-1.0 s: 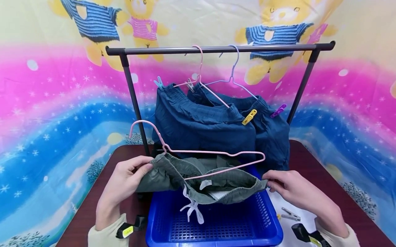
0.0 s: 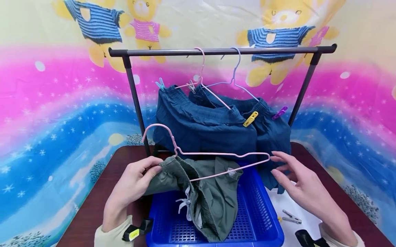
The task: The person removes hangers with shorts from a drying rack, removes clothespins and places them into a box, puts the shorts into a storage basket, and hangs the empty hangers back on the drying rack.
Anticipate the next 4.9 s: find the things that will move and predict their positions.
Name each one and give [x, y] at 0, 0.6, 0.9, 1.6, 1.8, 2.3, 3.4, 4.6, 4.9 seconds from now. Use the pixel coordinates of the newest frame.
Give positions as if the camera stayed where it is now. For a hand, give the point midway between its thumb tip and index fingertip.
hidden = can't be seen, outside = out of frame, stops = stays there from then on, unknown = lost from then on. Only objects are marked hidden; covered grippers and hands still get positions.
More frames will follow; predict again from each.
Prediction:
pink wire hanger: [181, 154] [191, 158] [194, 158] [205, 155] [207, 155] [218, 150] hidden [262, 100] [243, 101]
left hand: [164, 168] [173, 171] [177, 172] [181, 174] [181, 174] [181, 176] [183, 179] [164, 149] [152, 133]
right hand: [275, 163] [266, 163] [265, 175] [285, 171] [288, 170] [307, 164] unknown

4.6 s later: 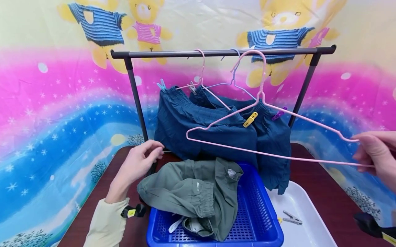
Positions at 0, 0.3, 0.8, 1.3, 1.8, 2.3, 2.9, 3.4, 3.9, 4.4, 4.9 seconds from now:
pink wire hanger: [260, 100] [242, 102] [217, 92] [205, 85] [195, 78] [191, 72] [177, 71] [173, 69] [164, 77] [161, 84] [160, 85]
left hand: [164, 149] [153, 133] [141, 119] [139, 116] stops
right hand: [358, 136] [334, 133] [301, 122] [288, 111] [269, 100] [260, 92] [239, 88] [229, 86] [215, 91] [204, 109] [188, 128]

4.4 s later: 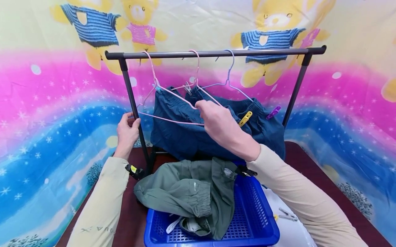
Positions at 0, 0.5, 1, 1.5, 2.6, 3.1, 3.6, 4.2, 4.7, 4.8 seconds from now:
olive green shorts: [192, 194] [192, 194] [192, 194] [192, 194] [192, 194] [193, 194] [193, 194] [192, 193] [193, 186] [194, 187]
left hand: [138, 115] [137, 115] [135, 117] [140, 124] [159, 164] [161, 175] [159, 183] [157, 173] [161, 158] [162, 157]
right hand: [200, 109] [184, 128] [194, 131] [211, 138] [214, 163] [215, 164] [219, 168] [219, 163] [233, 157] [237, 156]

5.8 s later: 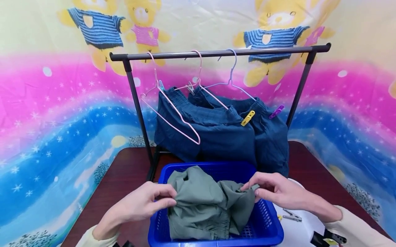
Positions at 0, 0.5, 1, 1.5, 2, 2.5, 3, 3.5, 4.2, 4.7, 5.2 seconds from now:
olive green shorts: [207, 204] [209, 212] stops
yellow clothespin: [248, 118] [248, 118] [248, 118] [248, 118] [248, 118] [248, 118] [248, 118] [245, 118] [250, 112] [254, 107] [258, 102]
light blue clothespin: [161, 86] [161, 86] [161, 86] [161, 86] [161, 86] [161, 86] [161, 86] [162, 85] [157, 90] [154, 95] [155, 89]
left hand: [176, 204] [178, 223] [178, 207] [167, 165] [168, 143] [162, 124] [142, 119] [140, 114] stops
right hand: [253, 190] [249, 217] [248, 202] [256, 147] [258, 123] [256, 117] [250, 125] [244, 129] [248, 123] [250, 115] [253, 110]

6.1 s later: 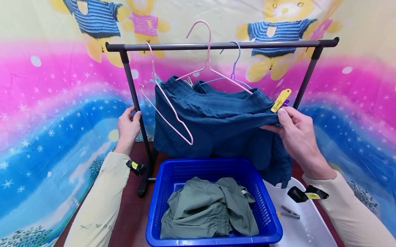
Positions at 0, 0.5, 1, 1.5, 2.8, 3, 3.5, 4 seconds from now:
dark teal shorts: [215, 119] [225, 127] [238, 134] [232, 139] [212, 151] [211, 153] [209, 156] [207, 163]
pink wire hanger: [208, 67] [220, 74] [241, 79] [242, 86] [211, 120] [208, 125] [206, 130] [206, 136]
yellow clothespin: [281, 100] [296, 109] [321, 120] [316, 124] [287, 137] [283, 137] [279, 138] [277, 142]
light blue clothespin: [158, 82] [167, 85] [176, 83] [166, 94] [143, 135] [140, 141] [136, 146] [136, 151]
left hand: [139, 108] [139, 108] [138, 108] [137, 113] [136, 132] [135, 138] [139, 145] [140, 163]
right hand: [276, 110] [291, 118] [315, 127] [314, 129] [285, 144] [280, 143] [276, 144] [275, 148]

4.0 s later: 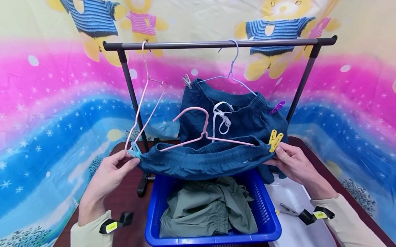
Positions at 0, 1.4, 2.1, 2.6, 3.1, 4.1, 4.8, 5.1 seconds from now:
dark teal shorts: [205, 163] [199, 166] [199, 167] [199, 166] [197, 168] [193, 173] stops
pink wire hanger: [204, 135] [198, 127] [198, 128] [196, 126] [198, 129] [196, 137] stops
yellow clothespin: [275, 141] [265, 147] [265, 151] [268, 151] [278, 150] [286, 178] [289, 204] [292, 214]
light blue clothespin: [134, 151] [128, 149] [126, 148] [122, 148] [122, 148] [116, 151] stops
left hand: [138, 163] [129, 160] [127, 159] [125, 159] [125, 159] [117, 163] stops
right hand: [273, 147] [268, 150] [272, 150] [278, 151] [292, 150] [296, 179] [298, 206] [302, 215]

